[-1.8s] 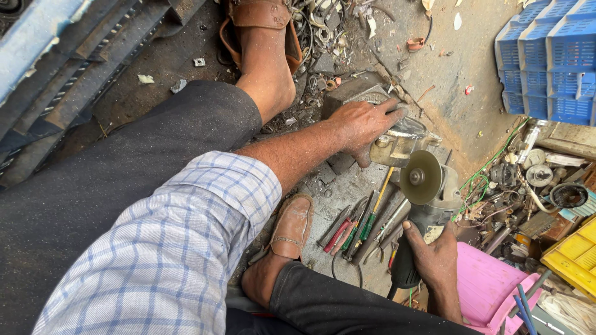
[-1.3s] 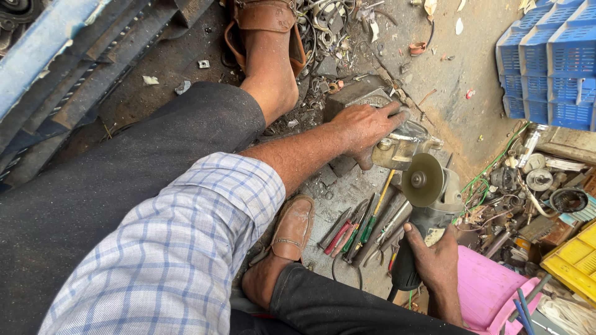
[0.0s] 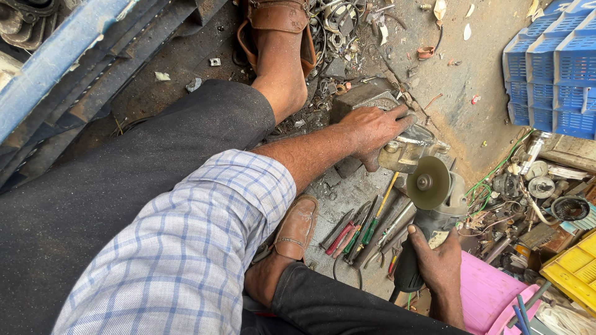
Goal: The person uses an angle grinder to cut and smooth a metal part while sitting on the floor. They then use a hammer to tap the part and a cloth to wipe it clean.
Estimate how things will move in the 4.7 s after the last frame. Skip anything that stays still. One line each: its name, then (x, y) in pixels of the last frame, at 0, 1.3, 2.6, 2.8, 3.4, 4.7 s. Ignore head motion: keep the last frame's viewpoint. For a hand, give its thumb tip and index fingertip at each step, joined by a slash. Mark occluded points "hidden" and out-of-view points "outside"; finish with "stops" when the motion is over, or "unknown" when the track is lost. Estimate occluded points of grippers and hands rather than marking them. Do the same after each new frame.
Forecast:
right hand: (413, 227)/(440, 229) (413, 226)/(434, 221) (411, 225)/(433, 218) stops

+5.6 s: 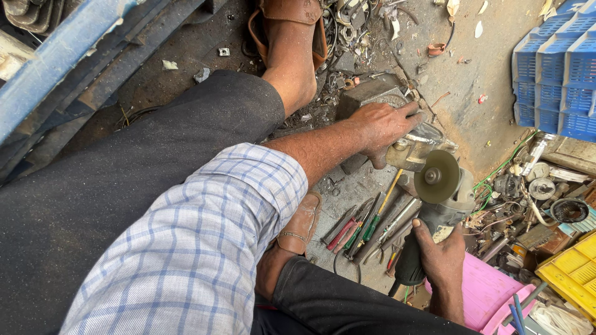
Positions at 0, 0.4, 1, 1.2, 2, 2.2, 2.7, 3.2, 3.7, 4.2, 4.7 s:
angle grinder: (439, 213) (438, 214) (437, 213) (442, 209) (443, 207) (444, 207) (444, 206) (449, 206) (437, 216) stops
right hand: (417, 221)/(437, 215) (417, 222)/(435, 215) (416, 222)/(436, 217) (419, 220)/(436, 211) (422, 216)/(441, 207) (423, 217)/(440, 207) (422, 216)/(440, 204) (431, 219)/(445, 208) (422, 224)/(434, 212) stops

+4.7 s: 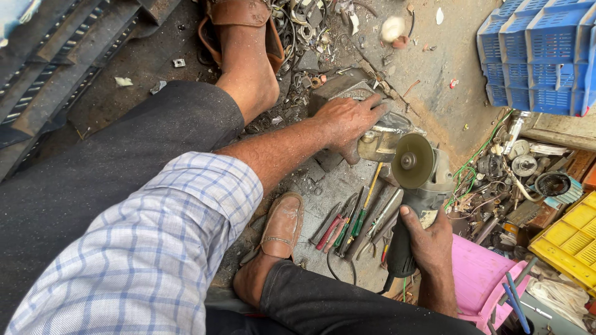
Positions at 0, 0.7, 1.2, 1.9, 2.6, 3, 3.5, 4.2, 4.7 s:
right hand: (405, 208)/(418, 200) (404, 207)/(418, 200) (402, 206)/(419, 202) (401, 206)/(418, 203) (400, 204)/(419, 204) (399, 203)/(419, 205) (399, 204)/(425, 208) (393, 204)/(409, 199) (394, 203)/(411, 198)

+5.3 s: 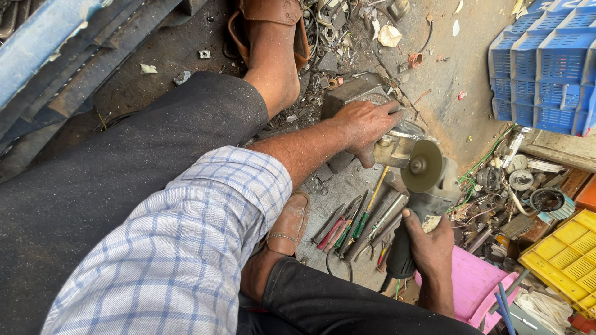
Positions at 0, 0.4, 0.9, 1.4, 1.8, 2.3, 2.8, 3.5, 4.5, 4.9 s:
angle grinder: (426, 203) (424, 203) (425, 203) (432, 200) (433, 197) (437, 196) (437, 197) (440, 193) stops
right hand: (408, 212)/(423, 209) (405, 212)/(422, 205) (408, 213)/(426, 211) (414, 210)/(424, 208) (414, 207)/(429, 204) (419, 206)/(431, 202) stops

